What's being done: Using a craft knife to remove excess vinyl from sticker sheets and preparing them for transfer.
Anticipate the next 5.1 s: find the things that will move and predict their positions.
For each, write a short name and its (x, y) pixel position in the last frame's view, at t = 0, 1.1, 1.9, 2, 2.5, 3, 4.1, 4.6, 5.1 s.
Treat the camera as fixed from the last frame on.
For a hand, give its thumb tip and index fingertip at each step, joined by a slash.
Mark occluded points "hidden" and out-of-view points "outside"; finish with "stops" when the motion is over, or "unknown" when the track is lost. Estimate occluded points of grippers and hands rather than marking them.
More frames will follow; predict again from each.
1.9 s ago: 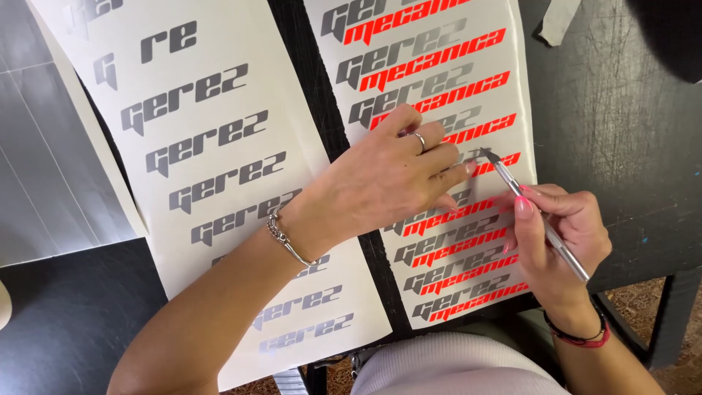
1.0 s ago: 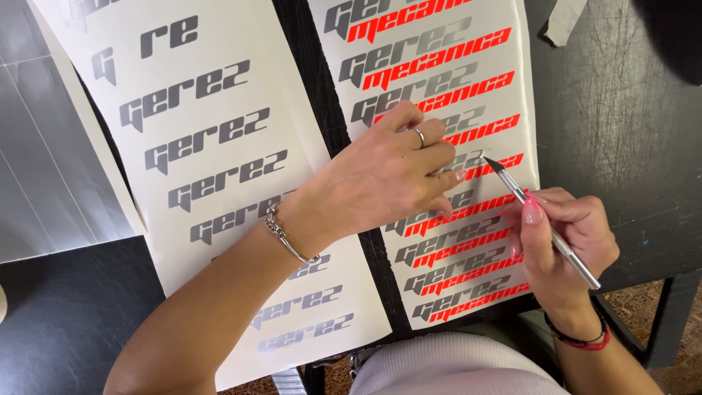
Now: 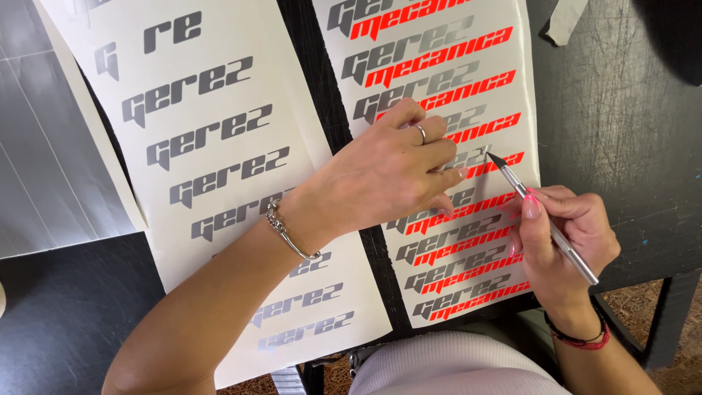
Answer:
silver craft knife: (542, 217) (540, 211) (527, 194) (527, 191) (542, 185) (532, 214) (546, 206) (498, 196) (525, 190)
left hand: (454, 204)/(438, 179) (425, 111)/(466, 108) (449, 201)/(450, 123) (449, 198)/(450, 123) (451, 203)/(448, 126) (455, 204)/(452, 123) (452, 197)/(449, 130) (450, 186)/(450, 129) (450, 197)/(448, 128)
right hand: (534, 199)/(539, 215) (535, 197)/(542, 211) (511, 199)/(517, 173) (511, 197)/(516, 172) (525, 189)/(528, 166) (526, 207)/(514, 203) (535, 201)/(524, 159) (475, 205)/(481, 168) (510, 186)/(496, 162)

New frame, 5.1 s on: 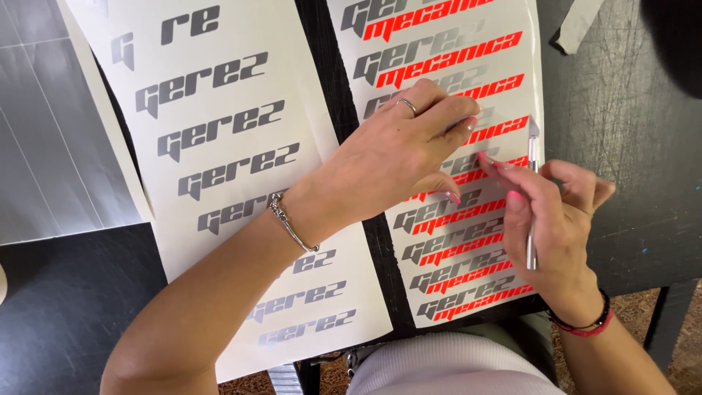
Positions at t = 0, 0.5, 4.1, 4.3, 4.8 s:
silver craft knife: (532, 193) (533, 193) hidden (527, 156) (308, 58)
left hand: (456, 198)/(458, 129) (455, 201)/(460, 131) (254, 88)/outside (279, 105)/(198, 31) (132, 62)/(8, 7)

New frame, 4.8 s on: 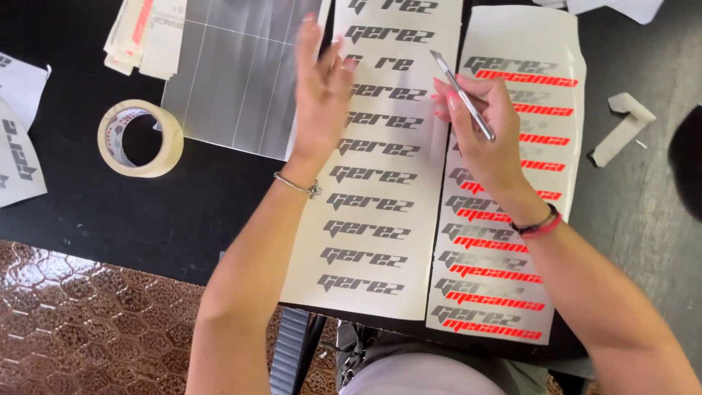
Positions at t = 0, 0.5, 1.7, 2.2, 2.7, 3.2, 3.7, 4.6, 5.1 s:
silver craft knife: (463, 95) (458, 106) (456, 61) (462, 26) (457, 24) (456, 20) (457, 15) (460, 8) (460, 9)
left hand: (352, 67)/(315, 21) (340, 56)/(313, 25) (419, 47)/(410, 0) (420, 40)/outside (420, 35)/outside (407, 15)/outside (420, 15)/outside (423, 17)/outside (426, 18)/outside
right hand: (451, 100)/(456, 88) (453, 105)/(456, 104) (445, 60)/(451, 60) (454, 26)/(461, 24) (451, 24)/(457, 25) (450, 28)/(452, 21) (453, 27)/(454, 17) (457, 21)/(458, 8) (454, 22)/(456, 6)

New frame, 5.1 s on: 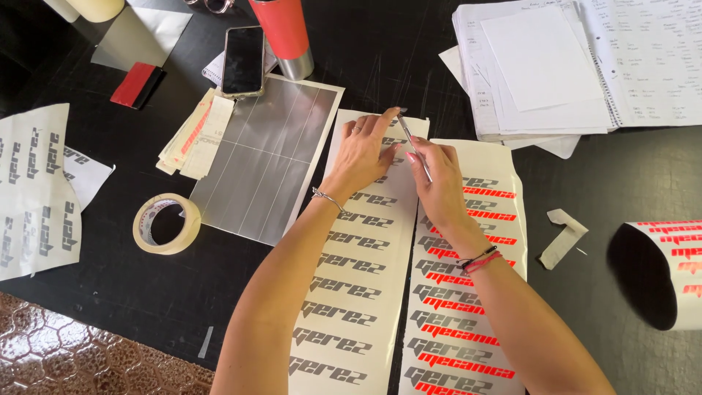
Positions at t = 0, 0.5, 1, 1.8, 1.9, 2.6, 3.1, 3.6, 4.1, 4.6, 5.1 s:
silver craft knife: (415, 147) (427, 140) (469, 243) (529, 393) outside (525, 394) (524, 394) stops
gray vinyl letter z: (401, 111) (409, 83) (449, 184) (508, 332) (509, 333) (497, 332) stops
left hand: (397, 147)/(397, 109) (381, 140)/(390, 115) (455, 366)/(484, 297) (471, 370)/(490, 286) (473, 370)/(489, 285) (471, 364)/(490, 286) (470, 364)/(491, 291) (472, 370)/(462, 319) (471, 372)/(458, 319) (470, 373)/(458, 320) (470, 373)/(452, 323)
right hand: (410, 155)/(412, 145) (420, 159)/(425, 149) outside/(681, 330) outside outside outside outside outside stops

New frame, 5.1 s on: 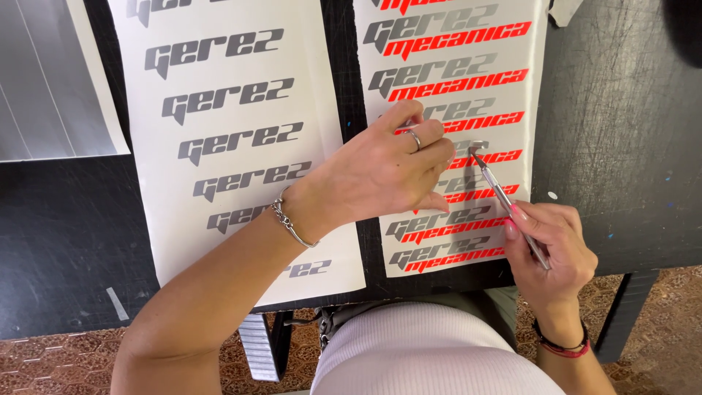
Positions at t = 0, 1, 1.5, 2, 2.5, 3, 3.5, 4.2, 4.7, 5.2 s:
left hand: (453, 212)/(422, 162) (452, 214)/(424, 161) (454, 210)/(429, 157) (415, 110)/(445, 102) (427, 130)/(450, 109) (447, 223)/(466, 148) (453, 216)/(458, 145) (454, 194)/(441, 152) (452, 205)/(448, 149) (451, 207)/(443, 152)

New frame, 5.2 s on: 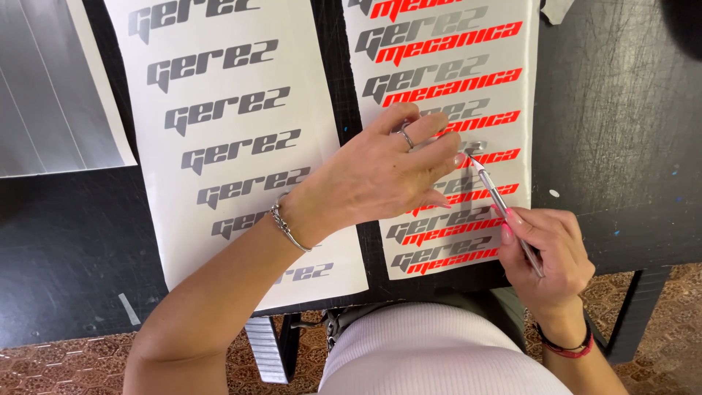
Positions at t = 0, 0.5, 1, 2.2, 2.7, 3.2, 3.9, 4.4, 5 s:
silver craft knife: (506, 215) (509, 216) (508, 216) (510, 215) (511, 217) (528, 221) (501, 178) (504, 170) (521, 184)
left hand: (450, 207)/(439, 153) (437, 207)/(433, 151) (441, 207)/(433, 153) (453, 220)/(455, 150) (444, 217)/(457, 153) (419, 184)/(434, 167) (445, 197)/(460, 151) (446, 196)/(464, 150) (442, 195)/(464, 148)
right hand: (510, 226)/(509, 220) (513, 226)/(514, 219) (513, 227)/(512, 221) (516, 225)/(515, 220) (517, 226)/(518, 223) (530, 220)/(531, 208) (501, 195)/(495, 178) (506, 185)/(496, 185) (520, 193)/(517, 179)

